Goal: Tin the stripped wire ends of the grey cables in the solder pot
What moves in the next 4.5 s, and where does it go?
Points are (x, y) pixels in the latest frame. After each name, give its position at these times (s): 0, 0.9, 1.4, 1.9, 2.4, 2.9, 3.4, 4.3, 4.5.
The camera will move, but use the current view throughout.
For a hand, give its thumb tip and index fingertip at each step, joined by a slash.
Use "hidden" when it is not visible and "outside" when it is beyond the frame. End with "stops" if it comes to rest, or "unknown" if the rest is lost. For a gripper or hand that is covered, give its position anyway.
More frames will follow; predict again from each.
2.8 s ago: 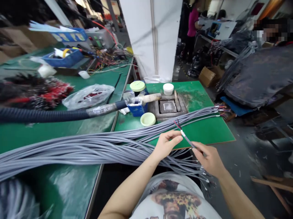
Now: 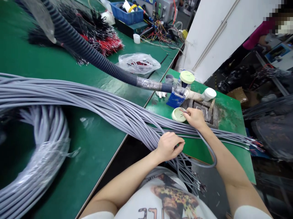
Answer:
grey cable with stripped wire ends: (213, 156) (216, 153) (218, 153) (213, 155) (213, 155) (216, 150) (215, 150) (207, 188) (210, 193)
left hand: (183, 143)/(184, 144) (183, 144)/(184, 144) (183, 144)/(184, 144) (183, 144)/(184, 145) (183, 144)/(184, 145) (183, 145)/(184, 145) (183, 145)/(184, 145) (195, 143)/(194, 136) (193, 137)/(191, 136)
right hand: (184, 113)/(185, 116) (205, 112)/(205, 113) (205, 111)/(206, 113) (185, 112)/(186, 115) (187, 111)/(189, 114) (206, 110)/(206, 113) (204, 111)/(205, 113) (196, 137)/(197, 143) (197, 142)/(193, 141)

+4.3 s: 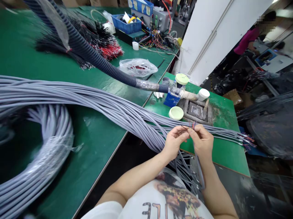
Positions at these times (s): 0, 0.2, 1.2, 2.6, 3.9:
grey cable with stripped wire ends: (200, 173) (202, 177) (197, 163) (196, 163) (188, 173)
left hand: (189, 135)/(188, 130) (187, 129)/(186, 129) (185, 125)/(185, 128) (193, 142)/(195, 142) (192, 152)/(193, 155)
right hand: (190, 129)/(192, 135) (191, 134)/(188, 133) (191, 137)/(190, 128) (198, 138)/(194, 135) (195, 142)/(190, 140)

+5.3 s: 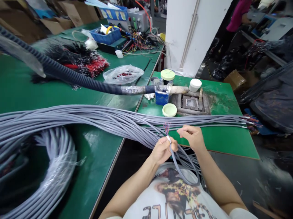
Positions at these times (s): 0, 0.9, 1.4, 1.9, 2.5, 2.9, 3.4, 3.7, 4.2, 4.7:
grey cable with stripped wire ends: (178, 168) (219, 112) (208, 110) (221, 106) (218, 103) (223, 105) (189, 159) (187, 167) stops
left hand: (170, 141)/(174, 143) (177, 138)/(179, 135) (177, 139)/(178, 136) (177, 140)/(178, 136) (177, 140)/(178, 136) (177, 139)/(179, 136) (175, 126)/(180, 131) (176, 131)/(179, 136) (181, 135)/(177, 133) (178, 132)/(175, 132)
right hand: (178, 131)/(178, 133) (188, 97)/(185, 97) (178, 99)/(175, 100) (193, 92)/(190, 92) (198, 91)/(196, 91) (201, 92)/(199, 92) (186, 148)/(176, 147) (187, 155)/(176, 154) (187, 156)/(178, 154) (188, 156)/(178, 154)

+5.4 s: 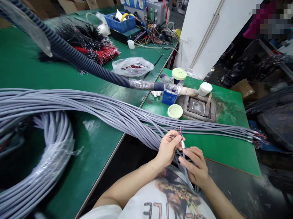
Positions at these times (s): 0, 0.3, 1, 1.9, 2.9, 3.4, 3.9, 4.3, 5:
grey cable with stripped wire ends: hidden hidden (199, 132) (207, 162) (211, 186) (215, 191) stops
left hand: (181, 135)/(178, 137) (181, 136)/(178, 137) (198, 142)/(200, 135) (206, 148)/(203, 149) (198, 136)/(195, 139) (196, 139)/(197, 140) (196, 142)/(192, 144) (189, 140)/(190, 147) (190, 152)/(193, 150)
right hand: (187, 163)/(180, 160) (186, 164)/(180, 160) (235, 195)/(231, 185) (202, 163)/(194, 160) (203, 152)/(196, 156) (202, 156)/(196, 163) (202, 156)/(195, 165) (202, 155)/(197, 165) (199, 155)/(193, 165)

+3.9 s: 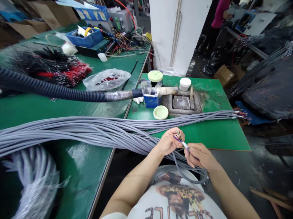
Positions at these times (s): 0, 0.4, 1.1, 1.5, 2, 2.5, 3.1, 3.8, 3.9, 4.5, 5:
grey cable with stripped wire ends: (206, 176) (205, 177) (205, 178) (203, 159) (195, 151) (187, 146) (188, 138) (199, 139) (199, 139) (199, 139) (192, 145)
left hand: (181, 137)/(179, 139) (174, 136)/(177, 142) (176, 147)/(180, 144) (181, 135)/(181, 137) (179, 129)/(179, 132) (171, 129)/(171, 128) (175, 138)/(178, 137) (175, 139)/(177, 138) (175, 139)/(177, 138) (176, 139)/(178, 138) (175, 129)/(176, 125)
right hand: (190, 148)/(186, 157) (190, 147)/(187, 157) (187, 148)/(184, 159) (189, 143)/(182, 135) (181, 130)/(181, 132) (165, 110)/(170, 114) (161, 109)/(165, 112) (186, 100)/(189, 104) (186, 101)/(189, 104) (185, 101)/(190, 104) (180, 111)/(185, 116)

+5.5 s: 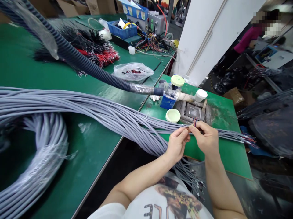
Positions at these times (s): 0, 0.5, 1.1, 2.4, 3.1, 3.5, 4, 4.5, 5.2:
grey cable with stripped wire ends: (200, 163) (200, 164) (201, 164) (198, 166) (209, 166) (223, 146) (211, 133) (210, 131) (220, 126)
left hand: (188, 130)/(189, 131) (182, 128)/(182, 129) (179, 134)/(179, 127) (181, 129)/(186, 133) (187, 131)/(189, 138) (171, 134)/(174, 132) (170, 138)/(173, 135) stops
right hand: (191, 126)/(191, 131) (186, 135)/(186, 134) (192, 137)/(190, 139) (192, 133)/(192, 133) (193, 146)/(187, 143) (196, 115)/(192, 111) (181, 109)/(179, 108) (180, 109)/(178, 108) (203, 107)/(202, 107)

